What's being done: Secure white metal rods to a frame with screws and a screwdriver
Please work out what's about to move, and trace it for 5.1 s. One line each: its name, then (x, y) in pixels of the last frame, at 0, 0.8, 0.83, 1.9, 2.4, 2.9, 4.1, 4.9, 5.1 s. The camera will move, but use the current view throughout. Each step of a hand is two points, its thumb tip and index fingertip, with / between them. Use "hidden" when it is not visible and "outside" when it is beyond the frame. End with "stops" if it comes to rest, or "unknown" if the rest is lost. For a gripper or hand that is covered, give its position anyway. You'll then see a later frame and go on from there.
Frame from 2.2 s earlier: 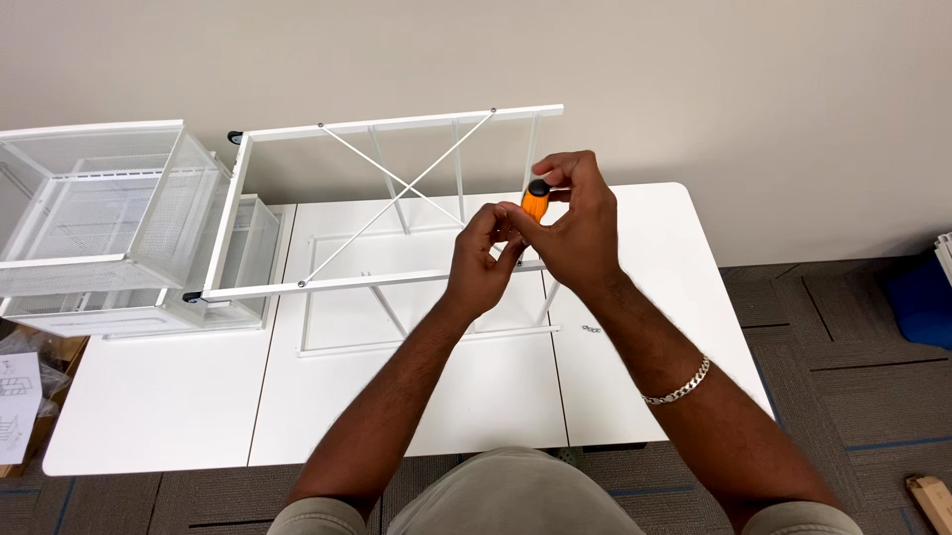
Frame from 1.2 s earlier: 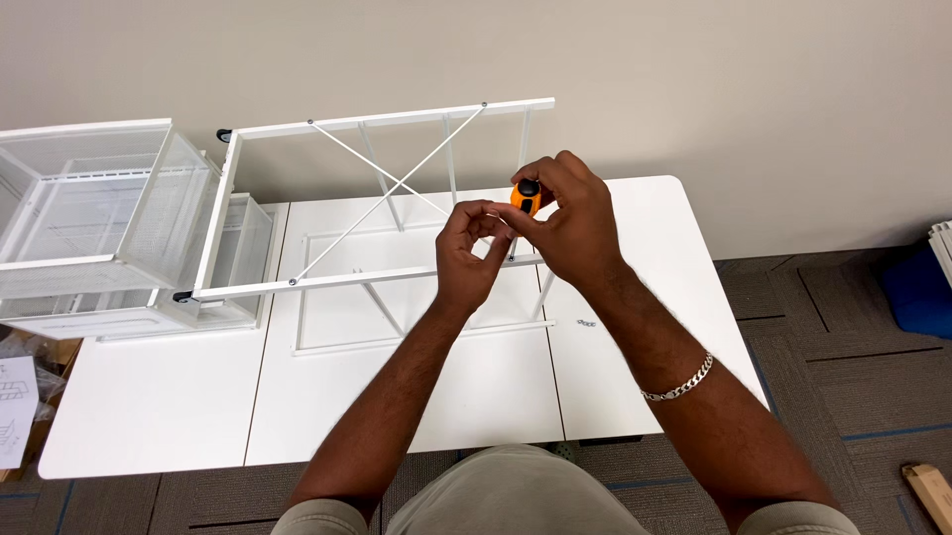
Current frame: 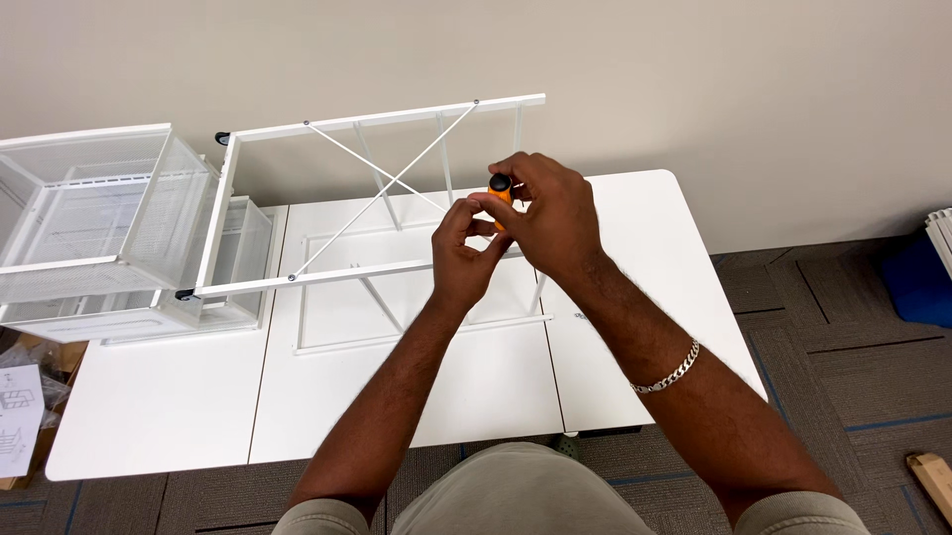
orange and black screwdriver: (500, 204) (497, 205) (497, 205) (479, 206) (284, 232) (253, 239) (241, 228) (304, 208) (431, 174)
left hand: (510, 225)/(499, 215) (504, 227)/(501, 221) (504, 227)/(501, 220) (410, 268)/(411, 249) (279, 259)/(280, 240) (291, 258)/(297, 246) (287, 262)/(295, 255) (290, 269)/(296, 257) (288, 289)/(287, 277)
right hand: (480, 201)/(492, 172) (483, 206)/(501, 177) (483, 205)/(502, 176) (490, 181)/(504, 139) (290, 218)/(278, 172) (257, 227)/(223, 192) (223, 230)/(219, 195) (300, 181)/(319, 135) (444, 124)/(447, 107)

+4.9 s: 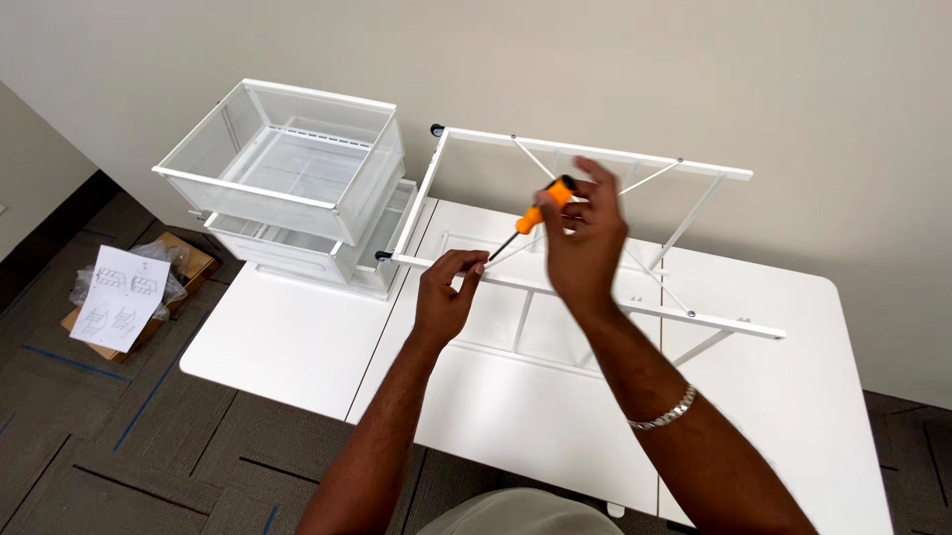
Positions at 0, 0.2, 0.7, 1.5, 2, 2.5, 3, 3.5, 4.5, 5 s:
orange and black screwdriver: (531, 218) (650, 221) (804, 275) (729, 216) (776, 263) (788, 423) (724, 482) (701, 474) (757, 309) (734, 308)
white metal frame with cross rods and wheels: (574, 250) (574, 250) (574, 250) (570, 257) (559, 262) (563, 287) (564, 283) (558, 276) (585, 272) (585, 272)
left hand: (480, 265)/(488, 256) (472, 282)/(475, 271) (522, 325)/(476, 306) (559, 293)/(527, 291) (487, 274)/(470, 268) (453, 260)/(459, 253) (475, 222)/(488, 217) (478, 218)/(491, 214) (679, 342)/(688, 324) (670, 340)/(685, 337)
right hand: (540, 195)/(573, 160) (689, 180)/(691, 165) (790, 217)/(780, 219) (723, 172)/(721, 174) (759, 219)/(766, 225) (758, 380)/(769, 385) (679, 447)/(696, 455) (660, 436)/(677, 444) (780, 298)/(787, 249) (744, 301)/(735, 263)

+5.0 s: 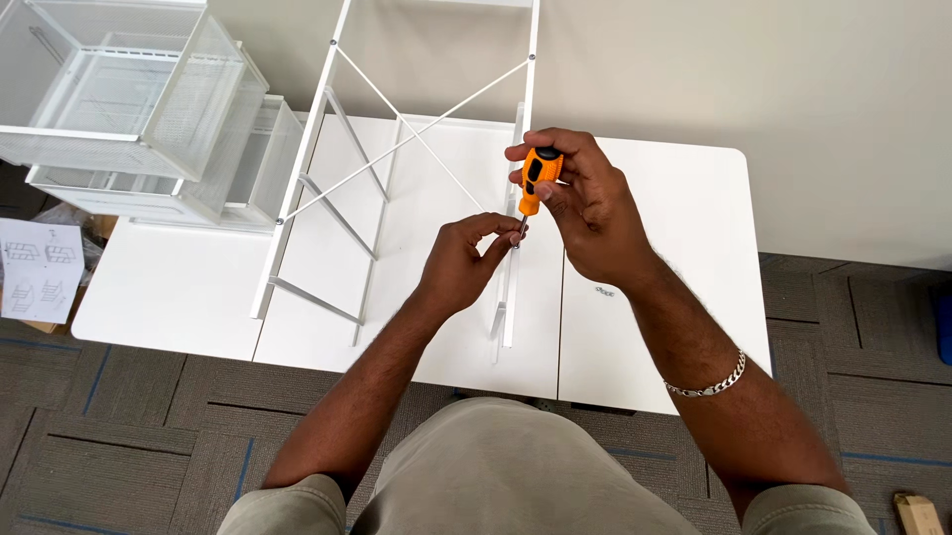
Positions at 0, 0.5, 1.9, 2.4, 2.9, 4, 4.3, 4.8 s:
orange and black screwdriver: (533, 190) (525, 200) (533, 179) (587, 142) (562, 100) (580, 256) (575, 267) (556, 286)
white metal frame with cross rods and wheels: (418, 172) (418, 172) (418, 172) (418, 172) (412, 191) (404, 153) (405, 155) (403, 147)
left hand: (514, 235)/(527, 230) (511, 236)/(522, 232) (511, 245)/(520, 228) (492, 334)/(508, 298) (490, 331)/(480, 326) (222, 194)/(252, 209) (224, 188)/(252, 203) (267, 240)/(263, 236)
right hand: (541, 181)/(528, 139) (549, 170)/(517, 150) (514, 171)/(540, 141) (563, 89)/(561, 103) (540, 57)/(547, 69) (567, 204)/(570, 224) (564, 213)/(569, 230) (570, 255)/(557, 237)

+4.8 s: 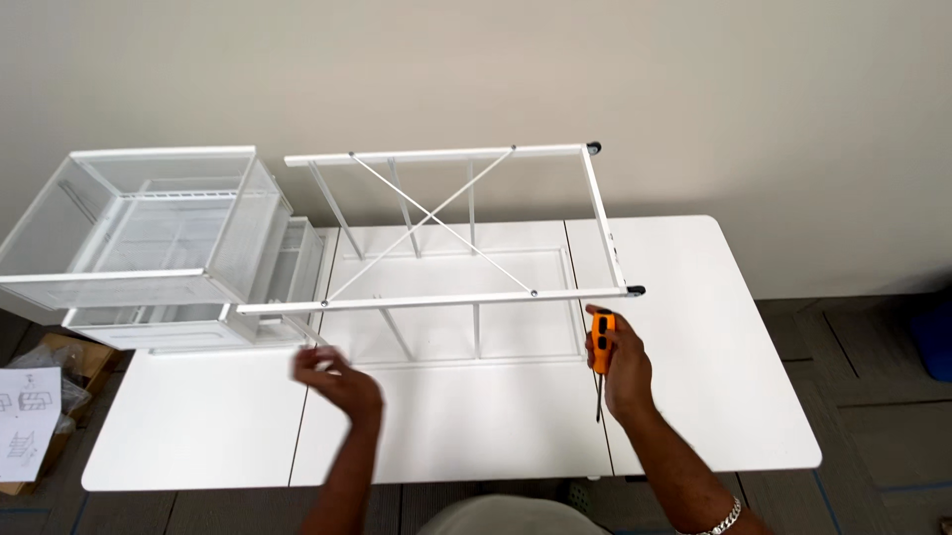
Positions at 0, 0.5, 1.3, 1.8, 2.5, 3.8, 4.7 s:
orange and black screwdriver: (601, 357) (573, 263) (566, 260) (557, 257) (577, 256) (683, 349) (675, 362)
left hand: (320, 349)/(311, 346) (530, 289)/(541, 272) (527, 290)/(538, 282) (526, 291)/(538, 284) (527, 293)/(538, 279) (530, 295)/(531, 293) (486, 338)/(482, 339)
right hand: (610, 326)/(591, 311) (573, 253)/(574, 205) (560, 239)/(541, 212) (535, 237)/(526, 218) (560, 234)/(563, 213) (670, 354)/(676, 343) (669, 336)/(688, 322)

